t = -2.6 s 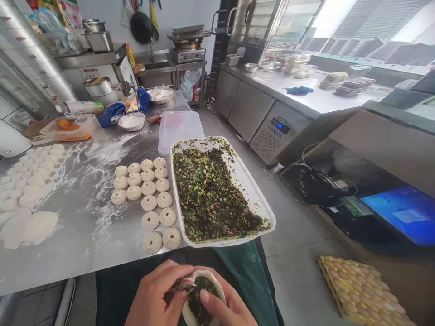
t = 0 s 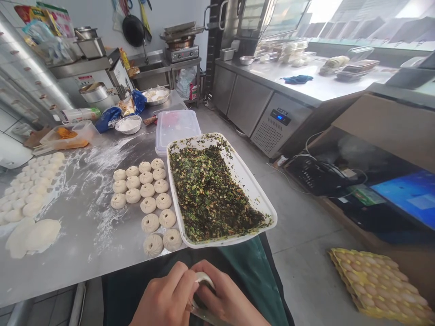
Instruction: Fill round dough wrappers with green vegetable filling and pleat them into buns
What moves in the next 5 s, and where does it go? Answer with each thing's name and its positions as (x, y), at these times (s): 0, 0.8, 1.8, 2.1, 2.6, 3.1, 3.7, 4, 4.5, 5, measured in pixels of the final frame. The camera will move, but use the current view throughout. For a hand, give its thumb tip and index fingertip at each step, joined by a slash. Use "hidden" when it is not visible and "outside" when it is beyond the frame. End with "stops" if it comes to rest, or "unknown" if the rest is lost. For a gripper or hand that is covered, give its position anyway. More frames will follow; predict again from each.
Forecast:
pleated dough bun with green filling: (203, 290) (202, 281) (201, 288) (200, 289) (198, 283) (197, 285) (199, 287) stops
left hand: (190, 283)/(198, 287) (186, 278)/(198, 264) (187, 285)/(196, 284) (188, 287)/(198, 282) (181, 282)/(196, 271) (184, 286)/(199, 270) (184, 289)/(201, 268) (184, 287)/(201, 271) (187, 286)/(199, 274) (185, 286)/(198, 270)
right hand: (191, 278)/(191, 288) (198, 270)/(190, 271) (192, 277)/(187, 284) (192, 282)/(188, 285) (195, 272)/(184, 268) unknown

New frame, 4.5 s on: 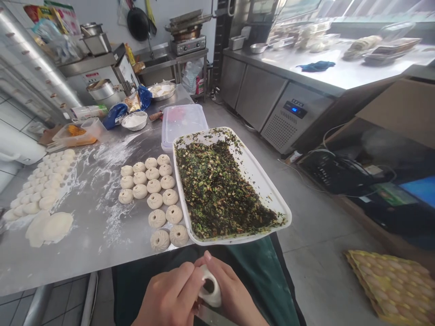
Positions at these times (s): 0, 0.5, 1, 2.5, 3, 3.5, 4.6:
pleated dough bun with green filling: (209, 286) (209, 286) (209, 284) (205, 286) (202, 285) (197, 290) (183, 287)
flat metal filling spatula: (211, 317) (207, 317) (206, 316) hidden hidden hidden (137, 270)
right hand: (208, 248)/(194, 271) (207, 248)/(190, 267) (212, 243)/(192, 270) (202, 246)/(191, 278) (199, 247)/(184, 271) (203, 246)/(180, 276) (203, 257)/(177, 283)

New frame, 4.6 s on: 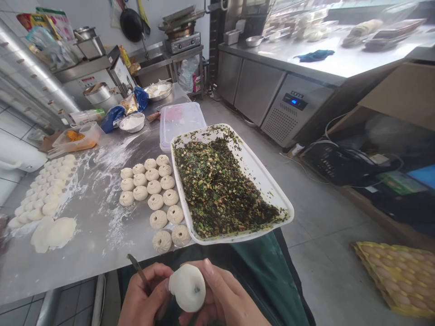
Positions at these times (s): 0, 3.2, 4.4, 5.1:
pleated dough bun with green filling: (188, 287) (144, 209) stops
round dough wrapper: (61, 232) (69, 224) (151, 276) (303, 265)
flat metal filling spatula: (140, 273) (72, 210) (136, 259) (187, 217)
left hand: (171, 275)/(174, 282) (68, 220)/(62, 218) (148, 251)/(153, 264) (174, 234)/(185, 218)

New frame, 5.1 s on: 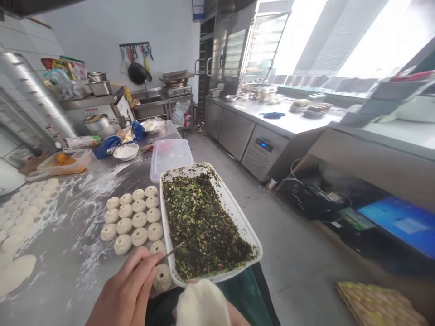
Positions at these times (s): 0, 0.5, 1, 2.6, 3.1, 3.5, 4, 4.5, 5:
round dough wrapper: (254, 298) (331, 285) (334, 289) (247, 232) (246, 232) (243, 235) (259, 261) (322, 270) (316, 279)
flat metal filling spatula: (168, 254) hidden hidden hidden hidden hidden (211, 224) (212, 236) (222, 254)
left hand: (154, 272)/(166, 254) (205, 215)/(209, 217) (231, 243)/(233, 253) unknown

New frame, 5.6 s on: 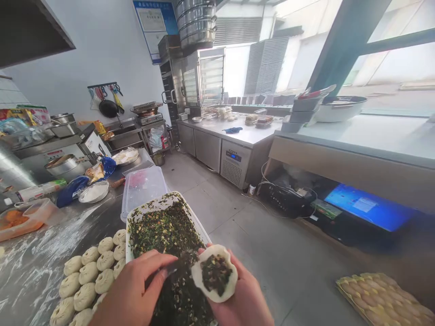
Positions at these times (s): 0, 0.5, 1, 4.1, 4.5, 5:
round dough wrapper: (215, 273) (202, 284) (197, 286) outside outside outside
flat metal filling spatula: (175, 266) (181, 275) (187, 285) outside outside outside
right hand: (218, 247)/(212, 246) (207, 252)/(198, 253) (203, 252)/(196, 255) outside outside outside

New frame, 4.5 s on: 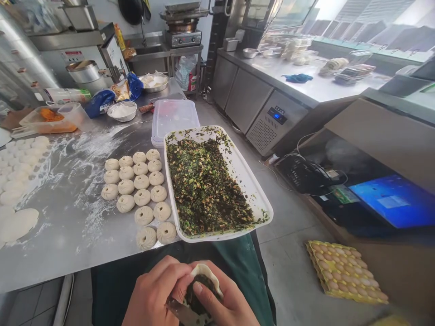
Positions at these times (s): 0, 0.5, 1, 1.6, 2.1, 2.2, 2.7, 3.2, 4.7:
round dough wrapper: (203, 292) (202, 289) (203, 291) (204, 283) (202, 285) (202, 286) (206, 279) (205, 283) (206, 277)
flat metal filling spatula: (182, 312) (194, 316) (196, 318) (198, 312) (203, 313) (205, 314) (205, 313) (208, 317) (209, 308)
left hand: (187, 276)/(196, 278) (183, 283)/(199, 273) (184, 286)/(199, 286) (184, 273)/(197, 266) (190, 280)/(197, 280) (191, 280)/(201, 271) (187, 274)/(199, 263) (190, 283)/(202, 272) (187, 276)/(200, 266)
right hand: (197, 278)/(189, 279) (190, 278)/(188, 289) (198, 283)/(189, 289) (197, 269)/(190, 268) (194, 275)/(191, 281) (194, 276)/(193, 282) (200, 264)/(189, 263) (195, 274)/(189, 277) (202, 267)/(191, 266)

